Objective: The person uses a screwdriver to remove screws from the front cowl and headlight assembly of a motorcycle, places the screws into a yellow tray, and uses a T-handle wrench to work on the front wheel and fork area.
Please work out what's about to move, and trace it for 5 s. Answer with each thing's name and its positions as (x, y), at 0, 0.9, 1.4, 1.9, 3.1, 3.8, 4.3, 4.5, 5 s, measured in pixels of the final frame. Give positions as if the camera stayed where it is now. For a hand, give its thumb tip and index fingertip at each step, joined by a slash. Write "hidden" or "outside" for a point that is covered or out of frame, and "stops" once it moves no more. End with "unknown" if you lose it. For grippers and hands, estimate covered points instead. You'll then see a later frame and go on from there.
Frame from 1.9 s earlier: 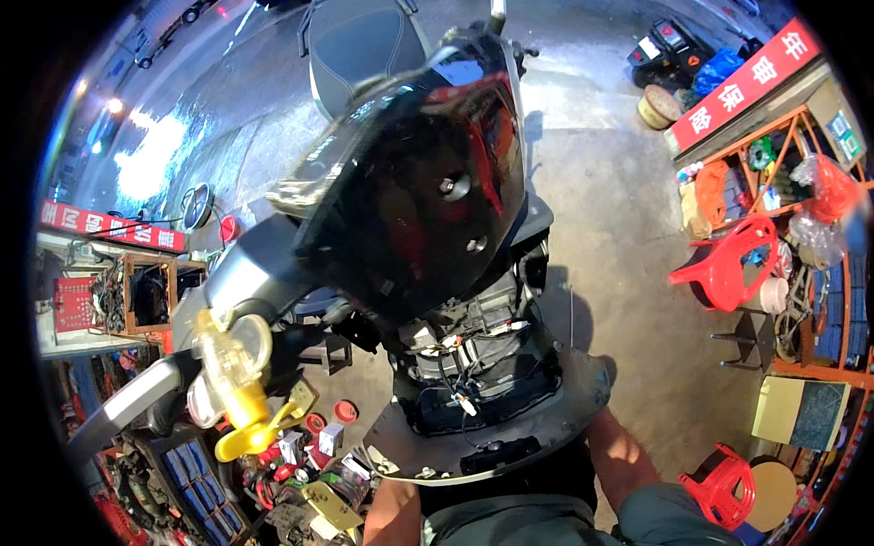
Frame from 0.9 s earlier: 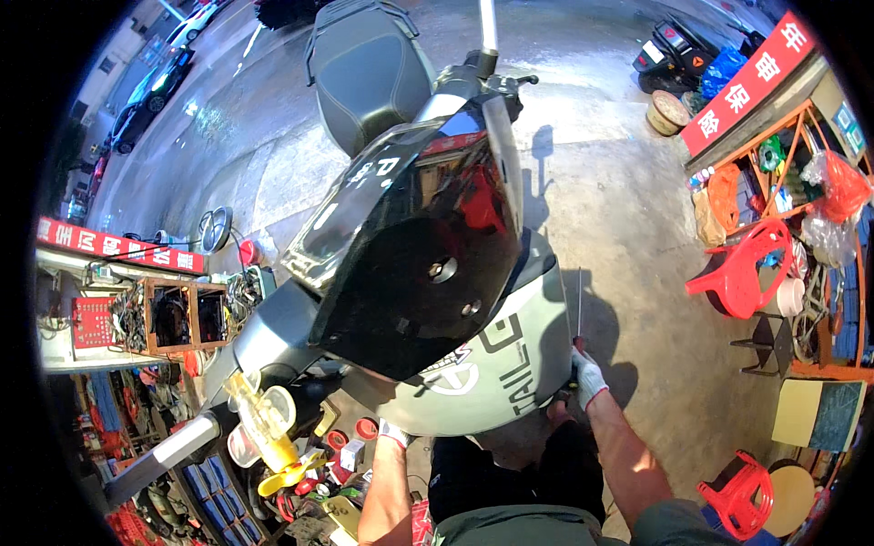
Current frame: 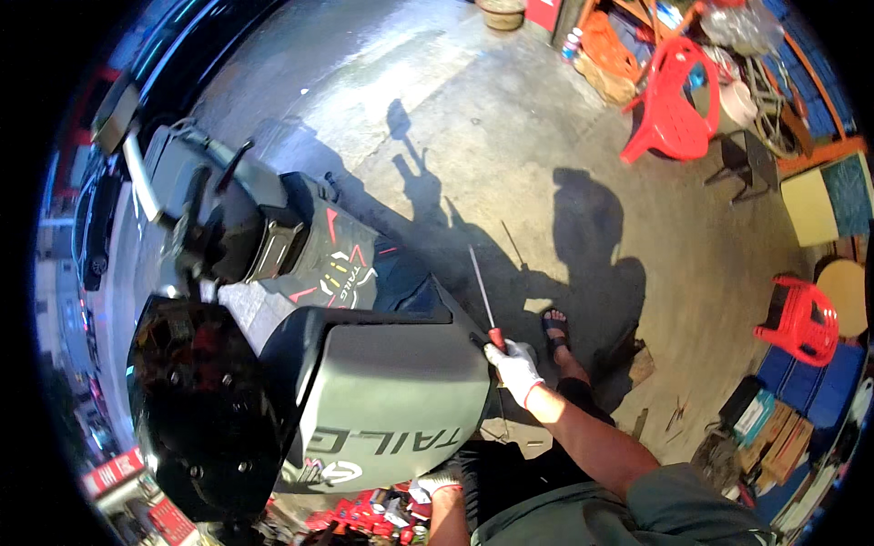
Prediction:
gray-green TAILG front cowl: (389, 403) (357, 431) (356, 444) (385, 438) (393, 417) (407, 361) (408, 344) (406, 347) (422, 343)
red-handled screwdriver: (492, 325) (535, 327) (575, 299) (579, 309) (579, 309) hidden hidden hidden hidden
left hand: (410, 452)/(417, 433) (416, 463)/(426, 447) (418, 467)/(428, 452) (416, 463)/(426, 447) (422, 437)/(426, 415) (424, 425)/(442, 405) (410, 406)/(418, 396) (404, 400)/(409, 388) (399, 375)/(408, 363)
right hand: (487, 349)/(490, 347) (542, 329)/(548, 327) (568, 308)/(577, 306) (444, 305)/(447, 304) (379, 391)/(362, 315) (378, 262)/(369, 253) (387, 245)/(377, 204) (364, 226)/(368, 202) (335, 234)/(344, 219)

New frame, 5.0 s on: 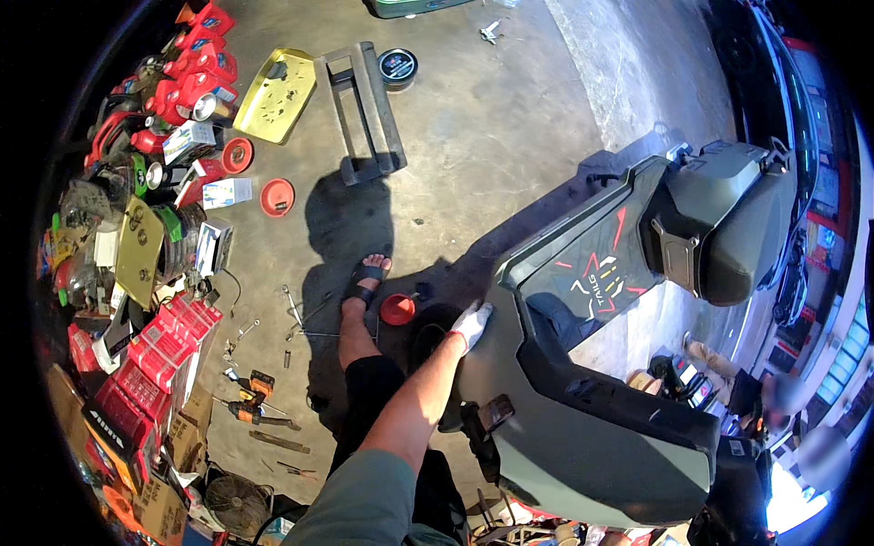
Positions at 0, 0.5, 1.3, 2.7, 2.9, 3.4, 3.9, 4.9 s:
gray-green TAILG front cowl: (580, 453) (574, 462) (564, 484) (581, 449) (586, 443) (601, 468) (584, 495) (611, 538)
left hand: (488, 303)/(484, 300) (498, 303)/(487, 300) (493, 317)/(495, 329) (474, 415)/(469, 390) (470, 404)/(471, 384) (558, 472)/(560, 437) (621, 466)/(634, 443) (631, 523)/(661, 517)
right hand: (672, 464)/(669, 448) (660, 478)/(657, 462) (642, 511)/(640, 494) (657, 500)/(657, 481) (665, 495)/(664, 479) (672, 493)/(673, 472) (663, 481)/(659, 473) (676, 496)/(673, 491)

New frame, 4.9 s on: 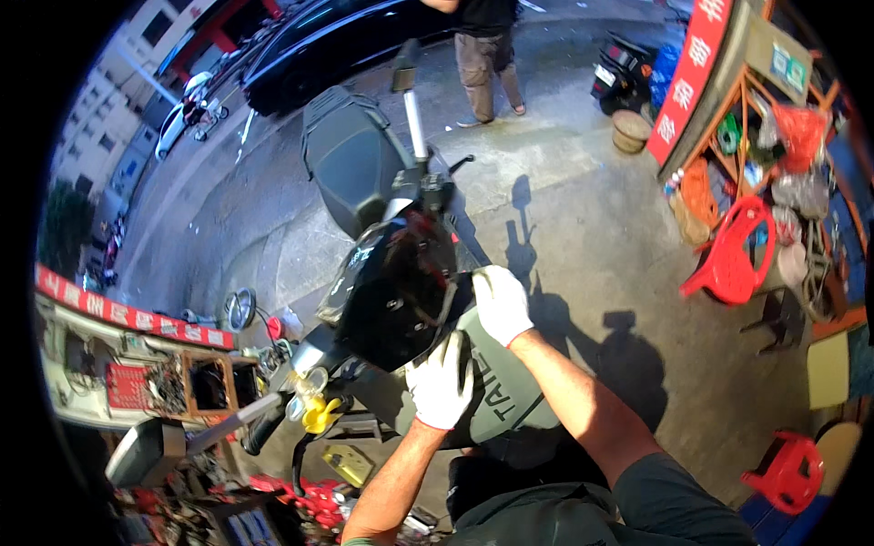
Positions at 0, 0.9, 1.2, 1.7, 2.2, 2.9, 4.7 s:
gray-green TAILG front cowl: (492, 382) (494, 358) (492, 355) (474, 372) (480, 367) (505, 355) (527, 350)
left hand: (467, 366)/(455, 334) (459, 320)/(430, 308) (459, 325)/(422, 316) (442, 328)/(408, 320) (457, 325)/(424, 319) (469, 320)/(462, 306) (455, 446)/(457, 432)
right hand: (478, 278)/(481, 278) (526, 372)/(527, 360) (563, 404)/(553, 405) (521, 376)/(514, 379) (513, 360)/(515, 356) (467, 320)/(461, 294) (550, 230)/(540, 231)

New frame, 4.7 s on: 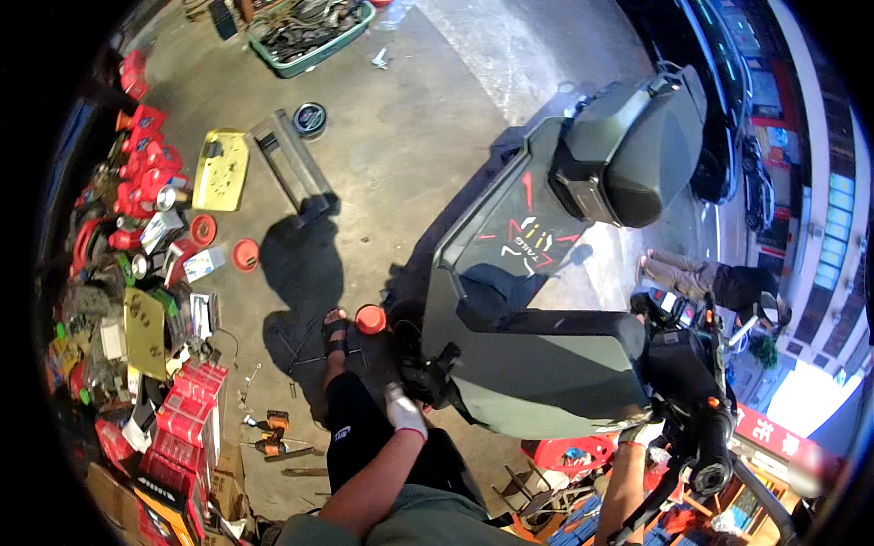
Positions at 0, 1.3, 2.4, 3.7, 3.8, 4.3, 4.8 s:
gray-green TAILG front cowl: (539, 382) (551, 381) (541, 397) (548, 344) (548, 337) (537, 327) (534, 342)
left hand: (418, 377)/(425, 361) (572, 401)/(574, 326) (442, 283)/(431, 287) (457, 383)/(440, 365) (473, 396)/(449, 378) (449, 426)/(437, 413) (383, 430)/(376, 423)
right hand: (668, 405)/(659, 390) (666, 404)/(657, 387) (673, 412)/(666, 397) (667, 365)/(664, 352) (661, 356)/(661, 347) (657, 348)/(660, 336) (655, 354)/(651, 340)

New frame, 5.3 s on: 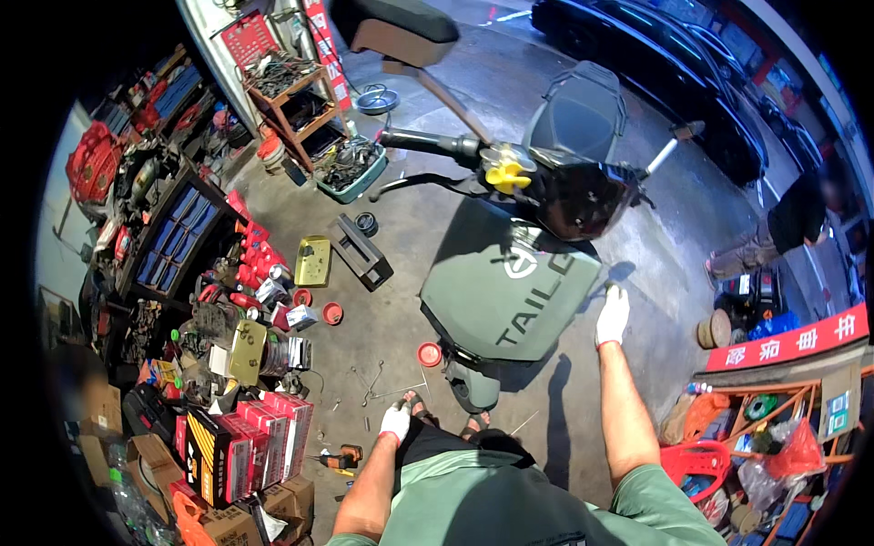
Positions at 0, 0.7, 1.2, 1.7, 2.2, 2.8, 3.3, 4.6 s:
yellow tray with screws: (313, 261) (313, 261) (313, 261) (313, 261) (313, 261) (316, 260) (313, 261) (389, 329)
left hand: (409, 402)/(407, 400) (400, 394)/(396, 392) (369, 411)/(365, 410) (351, 423)/(353, 428) (342, 329)/(337, 331) (331, 284)/(323, 282) (328, 284)/(319, 287) (361, 360)/(359, 355)
right hand: (614, 290)/(610, 287) (538, 380)/(531, 378) (488, 364)/(480, 364) (485, 405)/(485, 408) (435, 418)/(438, 420) (446, 423)/(447, 425) (453, 412)/(453, 415) (431, 370)/(432, 371)

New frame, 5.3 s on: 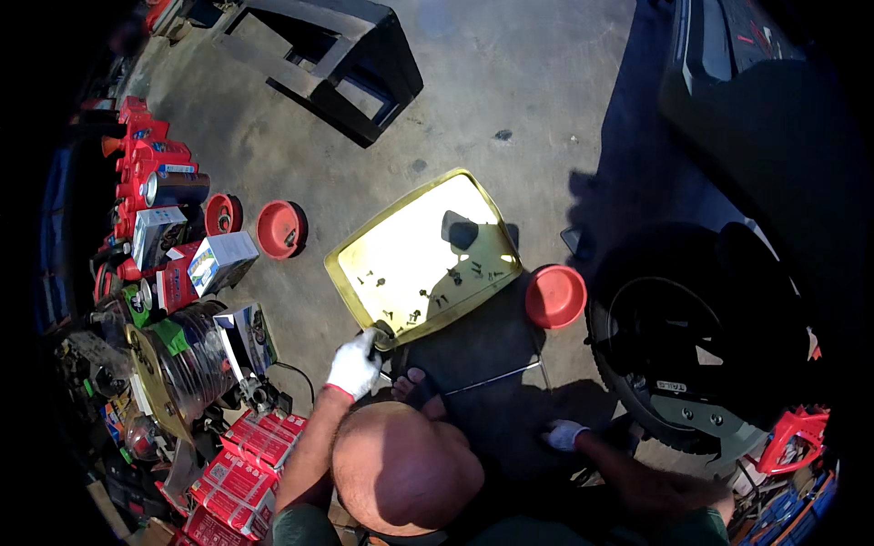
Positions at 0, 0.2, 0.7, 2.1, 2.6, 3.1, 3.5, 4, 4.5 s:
yellow tray with screws: (422, 258) (427, 259) (441, 273) (436, 294) (438, 286) stops
small black plastic cover: hidden hidden (489, 482) hidden (557, 418) stops
dark gray plastic cap: (459, 229) (459, 229) (459, 229) (459, 229) (459, 229) (459, 229) (459, 229) (459, 229) (463, 277)
left hand: (375, 353)/(376, 338) (371, 335)/(365, 319) (412, 336)/(409, 321) (362, 328)/(363, 321) (384, 310)/(379, 302) (372, 295)/(368, 288) (370, 293)/(365, 284) (462, 288)/(457, 258) (463, 262)/(458, 230)
right hand: (540, 436)/(546, 428) (558, 438)/(564, 438) (560, 477)/(563, 467) (521, 423)/(529, 406) (553, 418)/(554, 417) (554, 417)/(555, 416) (551, 421)/(553, 419) stops

